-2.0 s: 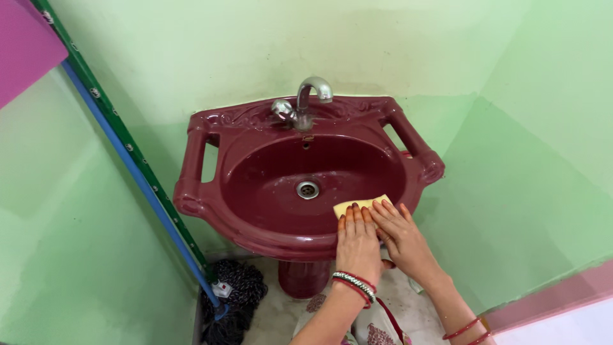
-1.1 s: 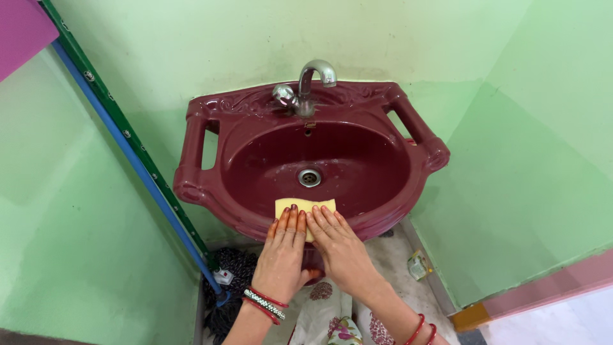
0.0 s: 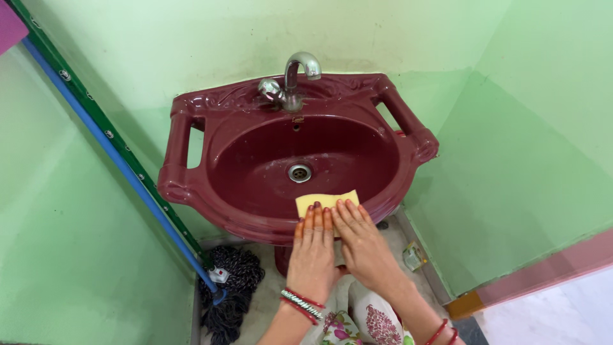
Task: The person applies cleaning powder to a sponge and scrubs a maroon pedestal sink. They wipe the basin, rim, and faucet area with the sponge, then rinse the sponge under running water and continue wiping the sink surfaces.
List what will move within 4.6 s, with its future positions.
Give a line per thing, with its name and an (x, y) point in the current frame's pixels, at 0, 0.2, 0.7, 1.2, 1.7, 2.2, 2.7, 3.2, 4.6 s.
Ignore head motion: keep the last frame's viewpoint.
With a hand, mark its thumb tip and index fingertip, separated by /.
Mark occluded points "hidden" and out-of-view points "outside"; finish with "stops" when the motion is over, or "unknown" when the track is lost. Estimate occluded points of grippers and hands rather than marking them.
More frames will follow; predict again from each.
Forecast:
yellow sponge: (328, 208) (314, 210) (355, 201) (351, 203) (347, 204) (380, 191) (389, 187) (378, 195) (387, 192)
left hand: (347, 267)/(324, 210) (327, 257)/(312, 208) (378, 256)/(354, 204) (369, 258)/(351, 206) (366, 268)/(348, 209) (401, 249)/(383, 194) (397, 220)/(391, 189) (383, 232)/(379, 198) (395, 225)/(389, 194)
right hand: (346, 240)/(334, 206) (330, 243)/(324, 210) (369, 224)/(363, 203) (364, 227)/(360, 205) (363, 224)/(357, 206) (398, 207)/(391, 193) (406, 204)/(400, 187) (395, 217)/(389, 199) (404, 208)/(399, 192)

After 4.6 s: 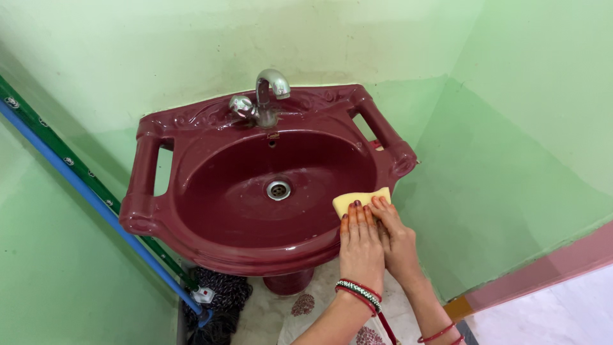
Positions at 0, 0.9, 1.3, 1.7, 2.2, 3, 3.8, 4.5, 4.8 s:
yellow sponge: (362, 204) (374, 176) (370, 189) (357, 208) (347, 216) (364, 203) (325, 226) (343, 219) (329, 228)
left hand: (373, 237)/(364, 206) (388, 203)/(377, 176) (382, 217)/(372, 191) (366, 244)/(359, 210) (358, 255)/(350, 220) (377, 235)/(366, 206) (335, 267)/(327, 231) (354, 260)/(345, 224) (341, 274)/(331, 236)
right hand: (379, 219)/(374, 203) (392, 188)/(386, 175) (389, 204)/(382, 189) (375, 224)/(368, 209) (367, 235)/(359, 219) (382, 218)/(375, 204) (347, 245)/(335, 227) (364, 237)/(353, 221) (352, 249)/(338, 232)

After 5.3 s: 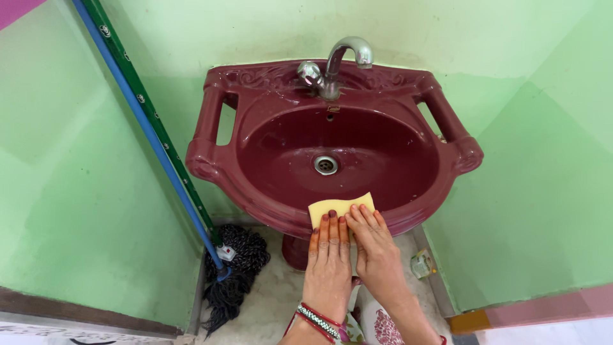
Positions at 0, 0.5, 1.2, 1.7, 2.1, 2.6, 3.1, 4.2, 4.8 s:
yellow sponge: (342, 212) (359, 211) (323, 213) (325, 212) (342, 211) (310, 209) (310, 208) (283, 200) (295, 211)
left hand: (343, 257)/(341, 218) (360, 254)/(357, 215) (331, 274)/(318, 218) (338, 270)/(322, 215) (351, 262)/(339, 215) (321, 259)/(306, 211) (324, 261)/(305, 210) (274, 243)/(276, 202) (285, 243)/(290, 210)
right hand: (361, 235)/(348, 214) (376, 233)/(367, 213) (343, 241)/(330, 213) (343, 239)/(333, 213) (358, 236)/(349, 213) (330, 235)/(316, 208) (330, 240)/(317, 209) (295, 229)/(286, 202) (308, 248)/(299, 217)

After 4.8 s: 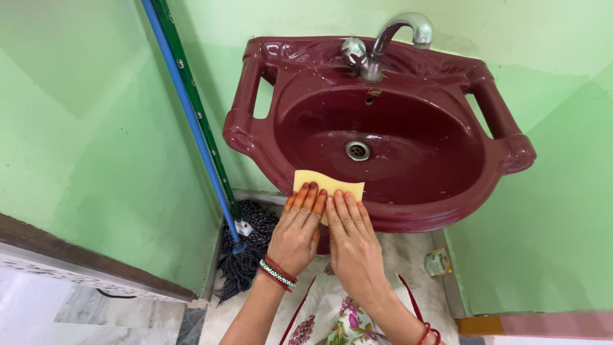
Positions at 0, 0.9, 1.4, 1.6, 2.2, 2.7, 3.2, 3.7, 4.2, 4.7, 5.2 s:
yellow sponge: (328, 192) (308, 177) (301, 168) (290, 163) (315, 175) (322, 180) (287, 159) (285, 162) (320, 179) (368, 194) (366, 195)
left hand: (313, 223)/(323, 190) (296, 204)/(304, 175) (289, 194)/(296, 166) (277, 188)/(286, 158) (300, 202)/(312, 172) (304, 206)/(318, 179) (270, 184)/(281, 156) (270, 186)/(279, 159) (309, 206)/(315, 175) (363, 227)/(363, 193) (355, 228)/(362, 194)
right hand: (336, 231)/(332, 198) (322, 217)/(311, 184) (313, 208)/(304, 176) (301, 200)/(294, 169) (331, 213)/(319, 182) (334, 217)/(325, 186) (292, 192)/(287, 163) (292, 197)/(286, 168) (336, 217)/(324, 187) (383, 228)/(377, 201) (379, 230)/(376, 196)

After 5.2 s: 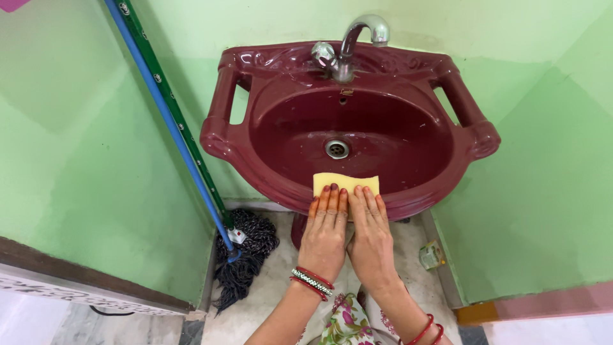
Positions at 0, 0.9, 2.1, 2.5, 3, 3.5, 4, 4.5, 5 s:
yellow sponge: (346, 191) (364, 187) (327, 184) (348, 189) (331, 186) (346, 190) (370, 194) (360, 195) hidden
left hand: (338, 224)/(341, 191) (365, 210)/(359, 186) (341, 198)/(335, 188) (364, 205)/(358, 198) (338, 197)/(335, 198) (368, 204)/(365, 206) (384, 204)/(380, 202) (369, 206)/(365, 202) (396, 198)/(392, 202)
right hand: (361, 224)/(354, 191) (377, 202)/(370, 186) (353, 190)/(344, 186) (377, 194)/(366, 190) (351, 193)/(343, 193) (382, 192)/(373, 190) (401, 195)/(388, 190) (384, 199)/(372, 194) (407, 186)/(397, 183)

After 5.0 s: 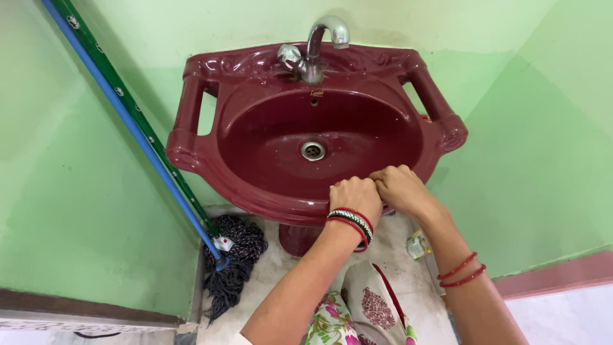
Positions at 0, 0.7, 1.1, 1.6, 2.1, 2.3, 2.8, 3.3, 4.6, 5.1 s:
yellow sponge: hidden hidden hidden hidden hidden (386, 177) (380, 182) (399, 158) (402, 150) (398, 158)
left hand: (369, 194)/(367, 197) (363, 189)/(362, 193) (375, 182)/(374, 183) (368, 188)/(360, 192) (387, 179)/(379, 184) (388, 179)/(378, 181) (382, 180)/(375, 185) (391, 176)/(391, 179) (399, 165)/(393, 168) (391, 176)/(387, 177)
right hand: (380, 181)/(371, 178) (373, 180)/(366, 182) (388, 174)/(379, 176) (374, 186)/(367, 183) (388, 176)/(384, 175) (389, 179)/(385, 177) (382, 180)/(379, 177) (400, 169)/(395, 169) (405, 161)/(398, 161) (403, 167)/(394, 169)

